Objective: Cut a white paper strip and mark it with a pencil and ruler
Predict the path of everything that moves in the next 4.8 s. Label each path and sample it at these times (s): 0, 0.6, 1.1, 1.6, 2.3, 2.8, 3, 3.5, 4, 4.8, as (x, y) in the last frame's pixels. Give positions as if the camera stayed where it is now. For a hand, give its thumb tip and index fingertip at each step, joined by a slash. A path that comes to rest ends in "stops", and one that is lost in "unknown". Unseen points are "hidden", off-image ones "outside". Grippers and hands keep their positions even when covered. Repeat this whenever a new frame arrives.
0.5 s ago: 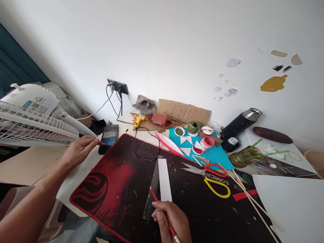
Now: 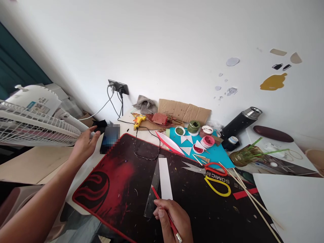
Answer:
red pencil: (166, 213) (165, 213) (164, 214) (164, 214) (163, 214) (168, 214) (171, 214) (176, 213) (184, 196) (191, 168)
left hand: (102, 133)/(97, 127) (101, 154)/(98, 133) (106, 150)/(103, 131) (106, 147)/(105, 130) (108, 136)/(104, 130) (130, 147)/(126, 149) (147, 158)/(140, 161) (152, 159)/(150, 156) (151, 156)/(148, 154) (152, 159)/(147, 163)
right hand: (160, 210)/(154, 205) (159, 211)/(151, 206) (158, 211)/(150, 206) (156, 212)/(150, 206) (157, 212)/(150, 206) (162, 212)/(155, 206) (166, 211)/(158, 206) (174, 204)/(163, 203) (185, 185)/(173, 189) (194, 157)/(186, 171)

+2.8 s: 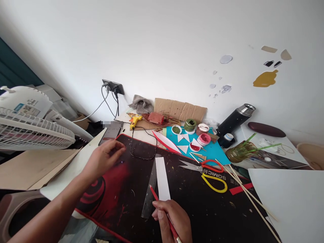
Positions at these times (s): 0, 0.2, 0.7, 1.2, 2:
red pencil: (165, 213) (168, 214) (173, 212) (181, 194) (188, 167)
left hand: (126, 148)/(122, 150) (143, 158)/(136, 161) (149, 159)/(146, 156) (148, 156)/(145, 154) (149, 159)/(144, 163)
right hand: (160, 211)/(152, 206) (163, 210)/(155, 206) (171, 203)/(160, 203) (181, 184)/(170, 188) (191, 155)/(183, 169)

